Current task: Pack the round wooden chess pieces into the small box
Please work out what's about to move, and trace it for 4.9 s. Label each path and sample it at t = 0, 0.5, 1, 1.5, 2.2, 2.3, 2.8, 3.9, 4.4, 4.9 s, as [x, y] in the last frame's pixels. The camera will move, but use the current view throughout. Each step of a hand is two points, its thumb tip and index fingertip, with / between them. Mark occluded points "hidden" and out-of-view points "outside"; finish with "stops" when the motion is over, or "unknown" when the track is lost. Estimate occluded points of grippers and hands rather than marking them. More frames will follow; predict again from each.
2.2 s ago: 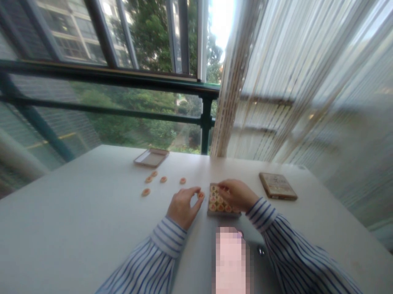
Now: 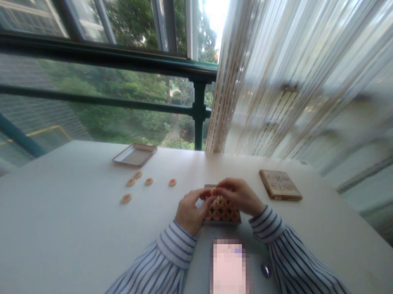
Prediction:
left hand: [213, 199]/[211, 192] [210, 196]/[211, 191] [211, 196]/[211, 191] [211, 196]/[211, 192] [211, 197]/[210, 189] [210, 196]/[210, 190] [208, 195]/[209, 190] [205, 193]/[206, 191] stops

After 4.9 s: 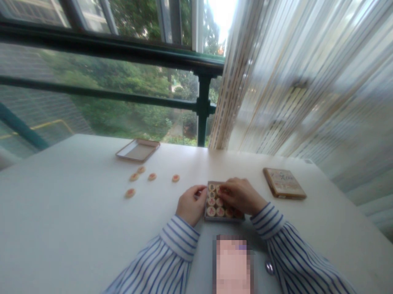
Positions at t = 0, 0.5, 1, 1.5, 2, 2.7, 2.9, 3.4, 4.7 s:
right hand: [220, 195]/[222, 195] [221, 195]/[222, 196] [223, 195]/[221, 195] [223, 195]/[222, 196] [223, 195]/[221, 196] [224, 194]/[223, 192] [224, 195]/[222, 194] [225, 194]/[222, 191] [240, 187]/[239, 190]

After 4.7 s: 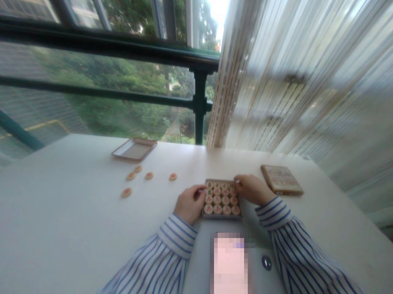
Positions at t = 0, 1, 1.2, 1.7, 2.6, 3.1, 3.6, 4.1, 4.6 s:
left hand: [205, 193]/[206, 189] [204, 191]/[204, 187] [204, 192]/[203, 187] [197, 188]/[198, 184] [173, 178]/[173, 173] [174, 179]/[173, 173] [174, 177]/[174, 173] [175, 177]/[174, 171] [179, 178]/[176, 172]
right hand: [238, 184]/[237, 187] [237, 180]/[235, 176] [236, 181]/[234, 177] [229, 182]/[225, 178] [200, 174]/[198, 174] [197, 178]/[195, 177] [197, 179]/[196, 178] [204, 178]/[201, 176] [212, 179]/[210, 175]

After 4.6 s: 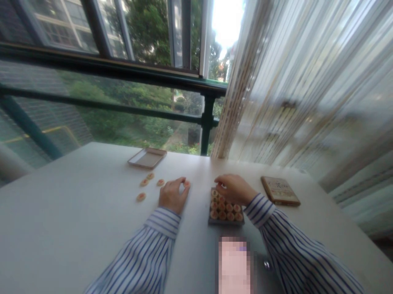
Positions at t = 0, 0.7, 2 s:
round wooden chess piece: [186, 184] [202, 186] [219, 192]
left hand: [188, 185]/[186, 180] [203, 189]/[202, 182] [219, 197]/[217, 188]
right hand: [218, 187]/[215, 184] [227, 187]/[223, 184] [227, 191]/[223, 189]

